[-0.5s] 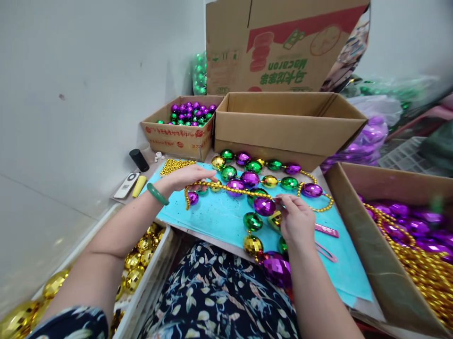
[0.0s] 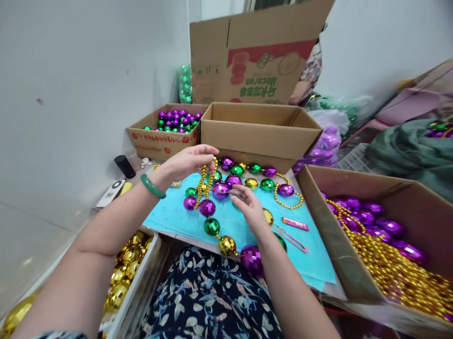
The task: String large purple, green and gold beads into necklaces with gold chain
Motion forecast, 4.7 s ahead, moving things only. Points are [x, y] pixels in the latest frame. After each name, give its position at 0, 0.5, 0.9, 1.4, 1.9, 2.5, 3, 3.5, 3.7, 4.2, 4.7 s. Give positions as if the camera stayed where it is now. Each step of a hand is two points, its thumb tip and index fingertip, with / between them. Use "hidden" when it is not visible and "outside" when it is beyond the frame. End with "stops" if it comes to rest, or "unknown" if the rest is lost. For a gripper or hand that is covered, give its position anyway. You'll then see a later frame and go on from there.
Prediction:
large purple, green and gold bead necklace with gold chain: [207, 208] [227, 203] [217, 207] [234, 173] [212, 197] [207, 199] [209, 207] [210, 210] [211, 209] [219, 214] [218, 215]
pink thread snips: [292, 239] [292, 239] [292, 239] [292, 239] [292, 239] [292, 239] [292, 239] [292, 239] [287, 233] [243, 212] [231, 206]
left hand: [214, 157]/[218, 154] [228, 126]/[234, 147] [233, 115]/[236, 138] [210, 93]/[225, 85] [225, 128]/[237, 122] [176, 172]/[180, 170] [222, 198]/[218, 201] [221, 200]/[217, 203] [225, 197]/[219, 201] [232, 196]/[227, 200] [230, 197]/[229, 202]
right hand: [230, 196]/[232, 186] [230, 196]/[230, 186] [219, 206]/[224, 186] [230, 202]/[235, 184] [223, 191]/[226, 176] [217, 195]/[220, 198] [224, 193]/[223, 195] [297, 235]/[296, 233] [289, 238]/[294, 239] [238, 218]/[233, 212] [228, 211]/[226, 209]

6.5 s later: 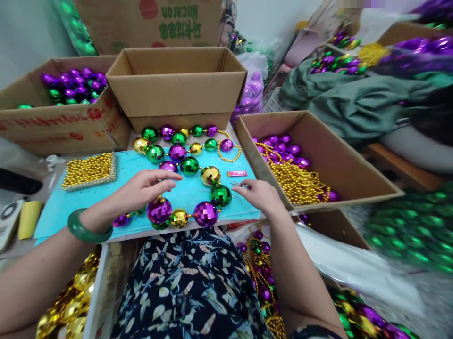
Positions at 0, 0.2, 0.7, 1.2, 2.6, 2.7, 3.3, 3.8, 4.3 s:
large purple, green and gold bead necklace with gold chain: [159, 210] [159, 210] [156, 199] [153, 203] stops
pink thread snips: [240, 186] [236, 195] stops
pink lighter: [237, 173] [237, 173] [221, 167] [173, 185] [163, 180] [163, 180] [162, 179] [163, 180] [167, 183]
left hand: [176, 184]/[182, 181] [176, 179]/[181, 176] [157, 166]/[164, 163] [153, 162]/[166, 164] [142, 156]/[168, 164] stops
right hand: [233, 190]/[239, 191] [236, 179]/[235, 178] [217, 174]/[210, 170] [168, 173]/[172, 192] [160, 177]/[171, 190] [161, 176]/[173, 189] [162, 179]/[169, 190] [162, 180]/[170, 191] [165, 176]/[169, 190]

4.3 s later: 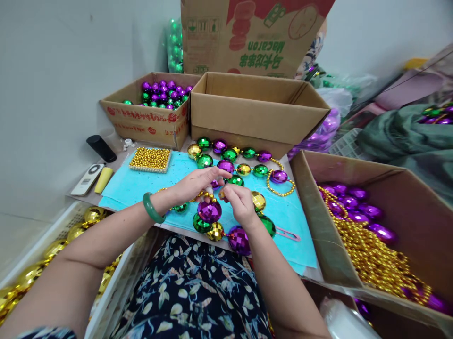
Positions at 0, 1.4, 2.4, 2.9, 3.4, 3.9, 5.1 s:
large purple, green and gold bead necklace with gold chain: [209, 210] [208, 216] [206, 212] [207, 212] [207, 212] [210, 214] [207, 223]
left hand: [221, 166]/[232, 178] [217, 171]/[230, 182] [225, 189]/[227, 186] [224, 187]/[227, 191] [226, 187]/[227, 194] [225, 180]/[232, 180] [208, 174]/[225, 176]
right hand: [224, 187]/[221, 201] [220, 192]/[221, 206] [236, 179]/[224, 189] [232, 183]/[222, 192] [232, 183]/[222, 192] [236, 185]/[224, 199] [216, 196]/[221, 208]

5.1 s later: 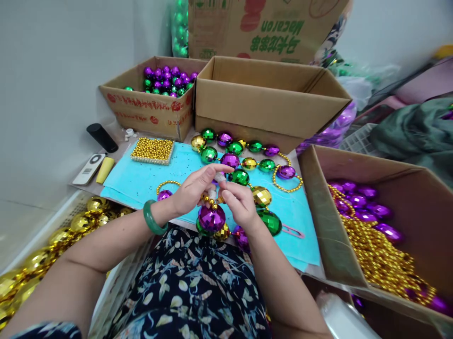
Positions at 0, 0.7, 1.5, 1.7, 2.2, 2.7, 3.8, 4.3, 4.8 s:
large purple, green and gold bead necklace with gold chain: [212, 218] [204, 217] [178, 217] [178, 216] [184, 217] [189, 220] [191, 218] [193, 217] [198, 218]
pink lighter: [221, 187] [215, 191] [190, 191] [189, 190] [204, 193] [206, 194] [201, 191] [212, 189] [214, 188]
left hand: [214, 167]/[232, 170] [206, 171]/[224, 173] [177, 177]/[199, 179] [175, 177]/[197, 177] [199, 190]/[203, 189] [202, 190]/[205, 193] [189, 172]/[206, 173] [208, 190]/[208, 185] [212, 187]/[209, 186]
right hand: [221, 191]/[226, 203] [216, 195]/[217, 205] [188, 198]/[192, 207] [186, 196]/[193, 207] [207, 182]/[199, 195] [209, 184]/[201, 197] [204, 195]/[203, 205] [219, 178]/[206, 192] [223, 178]/[211, 193]

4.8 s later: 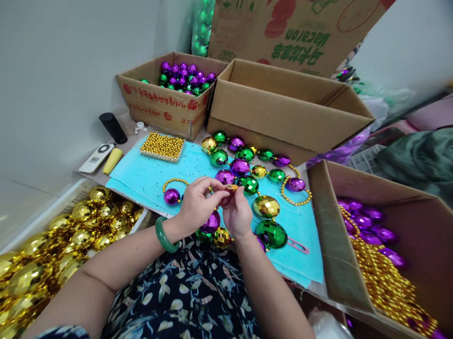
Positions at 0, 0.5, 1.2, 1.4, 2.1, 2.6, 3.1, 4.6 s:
pink lighter: [229, 193] [230, 194] [221, 202] [219, 202] [217, 200] [217, 196] [217, 198] [229, 198]
left hand: [228, 193]/[224, 191] [227, 193]/[224, 196] [211, 174]/[215, 181] [210, 173]/[215, 181] [209, 174]/[217, 182] [210, 175]/[219, 183] [209, 174]/[219, 183] [225, 192]/[228, 196]
right hand: [241, 185]/[225, 197] [240, 187]/[224, 200] [223, 194]/[219, 209] [221, 195]/[218, 210] [219, 196]/[219, 212] [217, 202]/[218, 213] [218, 201]/[217, 213] [238, 184]/[222, 200]

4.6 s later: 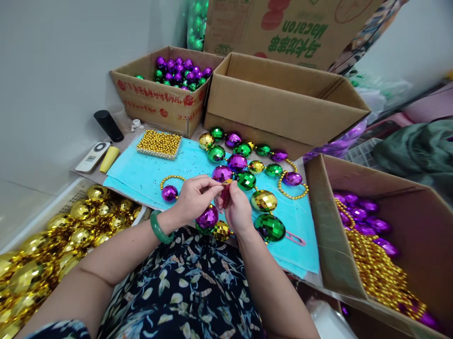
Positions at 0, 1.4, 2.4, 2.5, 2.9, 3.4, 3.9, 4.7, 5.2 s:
pink lighter: [226, 193] [225, 198] [217, 202] [218, 202] [221, 198] [229, 198] [236, 196] [228, 199] [228, 199]
left hand: [222, 187]/[225, 190] [219, 178]/[227, 177] [219, 180]/[228, 177] [219, 180]/[228, 177] [217, 180]/[226, 178] [209, 181]/[215, 175] [210, 187]/[215, 182] [213, 190]/[218, 190] [216, 190]/[221, 190]
right hand: [234, 179]/[219, 195] [230, 190]/[222, 206] [220, 194]/[218, 210] [220, 195]/[218, 210] [227, 194]/[216, 206] [214, 200]/[216, 198] [220, 196]/[222, 195] [227, 209]/[224, 188] [226, 207]/[224, 190]

